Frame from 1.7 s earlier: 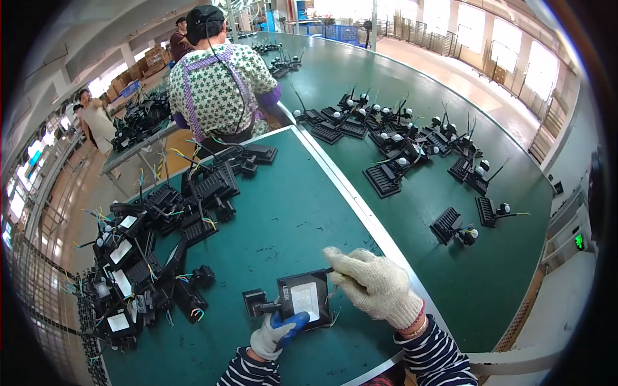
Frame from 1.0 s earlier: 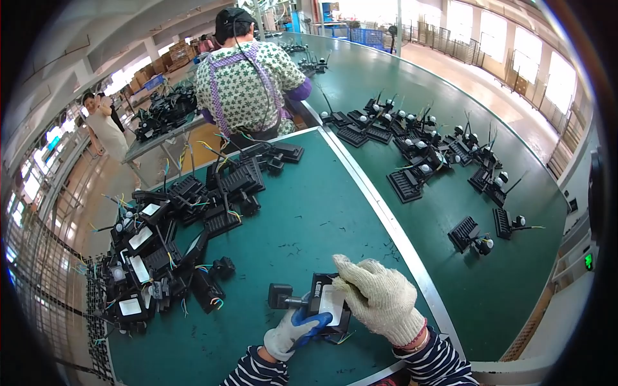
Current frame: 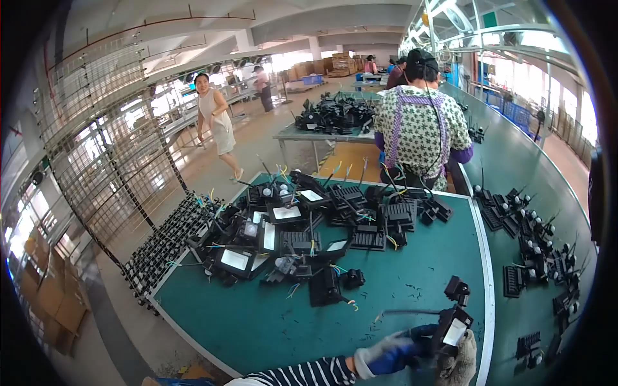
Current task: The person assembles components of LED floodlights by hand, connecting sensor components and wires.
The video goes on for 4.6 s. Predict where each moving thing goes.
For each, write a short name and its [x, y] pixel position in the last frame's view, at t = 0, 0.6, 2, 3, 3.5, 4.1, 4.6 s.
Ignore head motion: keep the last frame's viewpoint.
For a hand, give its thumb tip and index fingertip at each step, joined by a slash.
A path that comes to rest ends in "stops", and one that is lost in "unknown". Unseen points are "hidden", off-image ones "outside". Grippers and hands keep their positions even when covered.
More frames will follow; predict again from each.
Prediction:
black LED floodlight with sensor: [452, 326] [417, 346] [394, 372] [416, 345] [408, 345] [403, 349] [397, 345]
left hand: [415, 351]/[435, 344] [412, 358]/[421, 347] [409, 368]/[421, 348] [411, 376]/[422, 352] [427, 362]/[438, 350] [432, 359]/[442, 349] [420, 364]/[436, 341]
right hand: [453, 344]/[453, 333] [461, 345]/[473, 326] [420, 347]/[427, 331] [429, 349]/[437, 329] [437, 347]/[439, 331] [447, 349]/[445, 336] [462, 339]/[460, 329]

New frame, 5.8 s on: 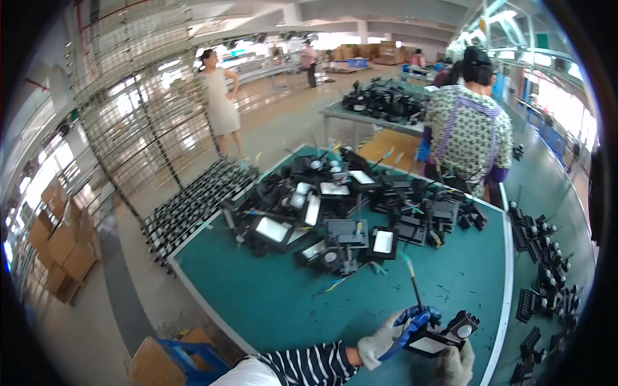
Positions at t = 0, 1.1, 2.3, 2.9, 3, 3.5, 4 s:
black LED floodlight with sensor: [435, 338] [401, 345] [416, 351] [413, 356] [419, 354] [406, 356] [399, 358]
left hand: [413, 338]/[431, 315] [410, 355]/[412, 343] [425, 354]/[433, 344] [421, 362]/[431, 349] [420, 365]/[432, 349] [409, 349]/[415, 323] [404, 357]/[414, 328]
right hand: [454, 344]/[447, 336] [458, 343]/[468, 332] [460, 346]/[464, 334] [434, 347]/[444, 336] [431, 352]/[440, 341] [428, 355]/[438, 340] [420, 343]/[430, 329]

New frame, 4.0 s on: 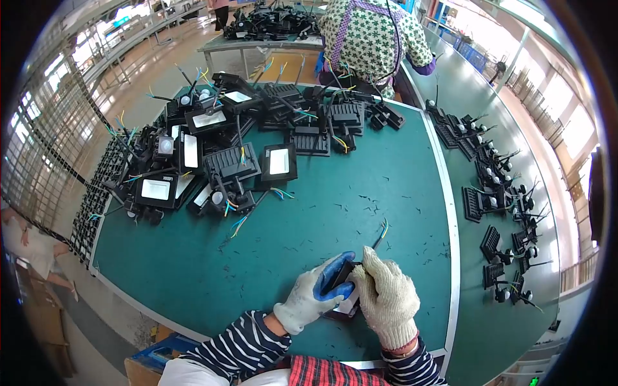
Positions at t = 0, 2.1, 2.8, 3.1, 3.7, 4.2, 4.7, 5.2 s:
black LED floodlight with sensor: [346, 289] [343, 260] [326, 254] [332, 261] [335, 271] [337, 271] [334, 269] [341, 246]
small metal scraper blade: hidden [401, 302] [352, 236] [354, 228] [350, 231] [356, 240] hidden hidden
left hand: [348, 292]/[347, 255] [338, 285]/[356, 280] [305, 294]/[329, 259] [307, 303]/[328, 266] [294, 293]/[328, 289] [310, 297]/[334, 288] [318, 298]/[338, 285] [350, 254]/[340, 225]
right hand: [360, 275]/[366, 255] [423, 279]/[408, 276] [353, 250]/[363, 228] [354, 238]/[364, 217] [361, 240]/[356, 216] [358, 248]/[360, 224] [343, 266]/[345, 237] [384, 286]/[377, 239]

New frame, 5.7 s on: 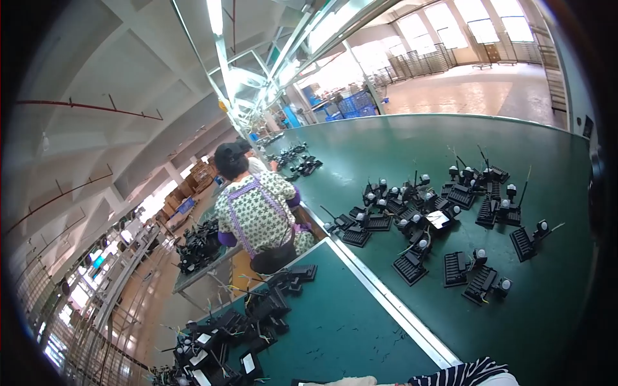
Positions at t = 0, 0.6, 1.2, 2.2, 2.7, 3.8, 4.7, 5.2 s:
black LED floodlight with sensor: outside outside outside outside outside [450, 307] [455, 296] [455, 296]
black LED floodlight with sensor: [224, 378] [224, 378] [224, 378] [224, 378] [224, 378] [224, 378] [223, 383] [320, 384]
left hand: [305, 385]/[280, 372] outside/[308, 384] outside/[320, 378] outside/[351, 385] outside/[353, 385] outside/[353, 383] outside/[215, 374] outside/[285, 368]
right hand: outside [318, 380]/[320, 378] [335, 376]/[327, 364] outside/[324, 383] outside [450, 290]/[465, 265] [370, 352]/[368, 343] outside

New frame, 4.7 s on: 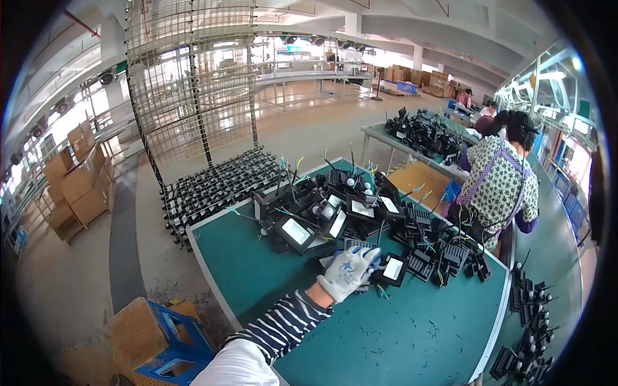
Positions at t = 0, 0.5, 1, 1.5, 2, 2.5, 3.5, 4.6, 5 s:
black LED floodlight with sensor: [357, 256] [434, 368] [423, 384] outside [406, 366] [412, 374] [410, 385] [409, 383] [418, 365]
small metal scraper blade: hidden hidden hidden hidden [446, 371] [455, 368] [456, 375] [439, 385] [434, 385]
left hand: [368, 273]/[377, 250] [421, 349]/[444, 330] outside/[422, 373] outside [383, 365]/[402, 371] outside/[404, 368] [400, 385]/[410, 376] [414, 362]/[419, 370] [409, 380]/[420, 365]
right hand: [470, 385]/[475, 378] [419, 381]/[427, 370] outside/[437, 380] [447, 380]/[450, 374] [441, 379]/[456, 369] [449, 373]/[462, 366] [457, 380]/[464, 368] [432, 384]/[445, 367] [428, 379]/[443, 369]

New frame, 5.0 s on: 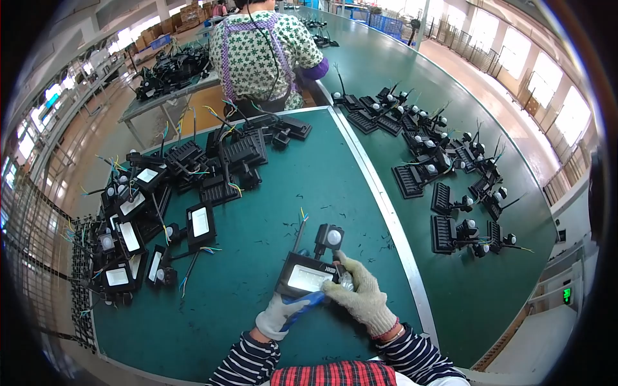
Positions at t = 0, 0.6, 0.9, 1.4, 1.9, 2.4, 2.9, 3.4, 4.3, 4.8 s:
black LED floodlight with sensor: [308, 276] [307, 277] [307, 278] [315, 297] [313, 312] [331, 308] [343, 311] [331, 306] [335, 292] [339, 292]
small metal scraper blade: [345, 280] [319, 264] hidden hidden hidden hidden hidden hidden hidden hidden
left hand: [313, 298]/[310, 274] [317, 298]/[313, 271] [319, 301]/[312, 267] [320, 298]/[324, 284] [314, 303]/[320, 286] [330, 307]/[333, 295] [334, 314]/[349, 300] [332, 325]/[331, 284] [342, 304]/[342, 297] [344, 304]/[345, 297]
right hand: [327, 284]/[337, 256] [322, 276]/[329, 251] [315, 270]/[323, 247] [310, 286]/[309, 261] [303, 297]/[296, 274] [353, 247]/[333, 257] [327, 281]/[322, 259] [372, 255]/[361, 245] [346, 306]/[335, 279] [356, 304]/[351, 295]

